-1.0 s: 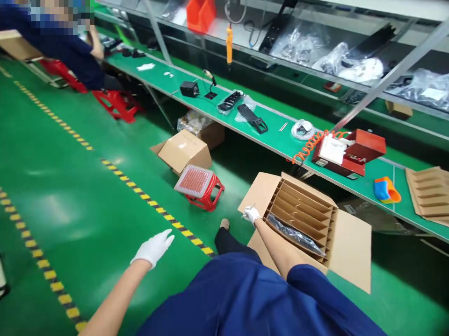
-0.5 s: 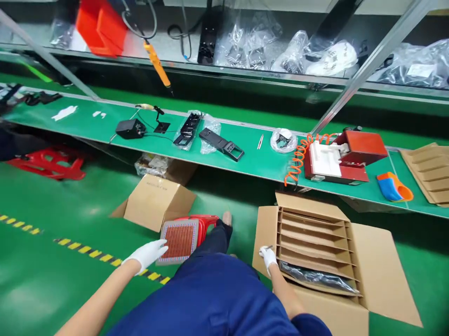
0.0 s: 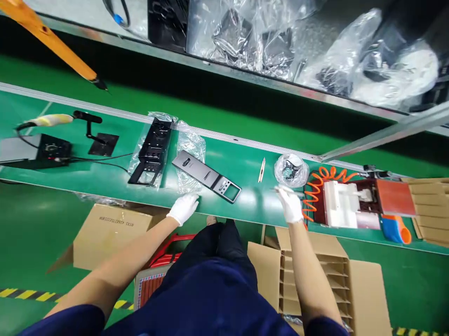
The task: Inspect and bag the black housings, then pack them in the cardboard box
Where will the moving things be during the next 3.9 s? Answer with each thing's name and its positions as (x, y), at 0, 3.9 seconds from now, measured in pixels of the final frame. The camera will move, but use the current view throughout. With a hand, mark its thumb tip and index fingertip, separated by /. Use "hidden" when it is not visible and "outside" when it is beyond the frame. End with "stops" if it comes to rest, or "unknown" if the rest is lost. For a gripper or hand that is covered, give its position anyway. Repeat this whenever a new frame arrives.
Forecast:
black housing with glossy face: (207, 176) (203, 187)
left hand: (196, 205)/(199, 201) (198, 205)/(208, 203)

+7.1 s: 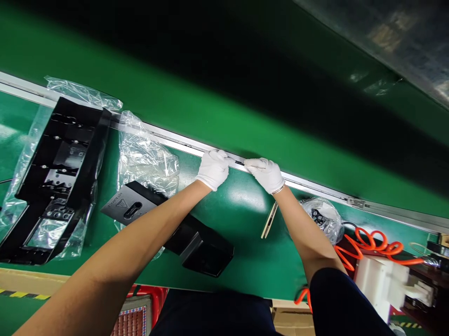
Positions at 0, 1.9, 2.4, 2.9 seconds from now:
thin metal tool: hidden (262, 162) (267, 160) (269, 180)
small black oval insert: (239, 162) (243, 164) (244, 163) (238, 181)
right hand: (247, 166)/(243, 166) (251, 163)/(249, 166) (255, 159)/(253, 162) (265, 178)/(264, 180)

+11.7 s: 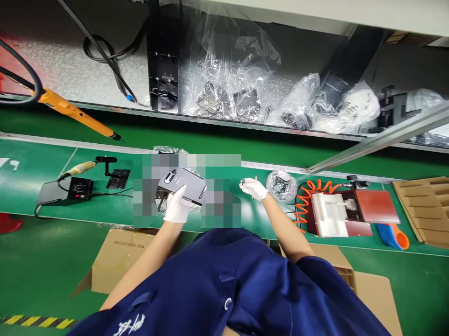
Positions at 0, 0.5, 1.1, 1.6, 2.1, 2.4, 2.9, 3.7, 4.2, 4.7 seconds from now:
black housing with glossy face: (191, 189) (220, 198) (220, 212) (222, 212) (220, 212) (217, 215) (220, 216) (227, 210) (315, 269) hidden
left hand: (186, 186)/(180, 182) (213, 191)/(210, 185) (218, 204)/(219, 192) (218, 207)/(218, 193) (218, 210)/(217, 196) (217, 215)/(218, 201) (221, 218)/(221, 206) (214, 202)/(216, 194) (266, 230)/(263, 222) (260, 221)/(259, 220)
right hand: (242, 183)/(240, 183) (221, 177)/(225, 179) (207, 182)/(212, 187) (209, 177)/(209, 171) (205, 189)/(208, 168) (214, 190)/(215, 174) (202, 197)/(210, 178) (256, 220)/(256, 210) (323, 289)/(311, 273) unknown

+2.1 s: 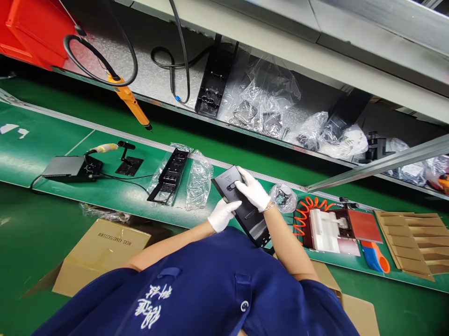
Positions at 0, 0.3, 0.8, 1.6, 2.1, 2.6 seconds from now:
black housing with glossy face: (242, 205) (243, 206) (245, 207) (245, 206) (314, 275) hidden
left hand: (242, 202)/(239, 192) (244, 205)/(242, 196) (247, 209)/(244, 200) (239, 195)/(239, 190) (274, 232)/(269, 227) (264, 226)/(264, 225)
right hand: (234, 182)/(235, 167) (248, 182)/(245, 171) (235, 187)/(239, 175) (270, 218)/(267, 212) (323, 293)/(310, 281) unknown

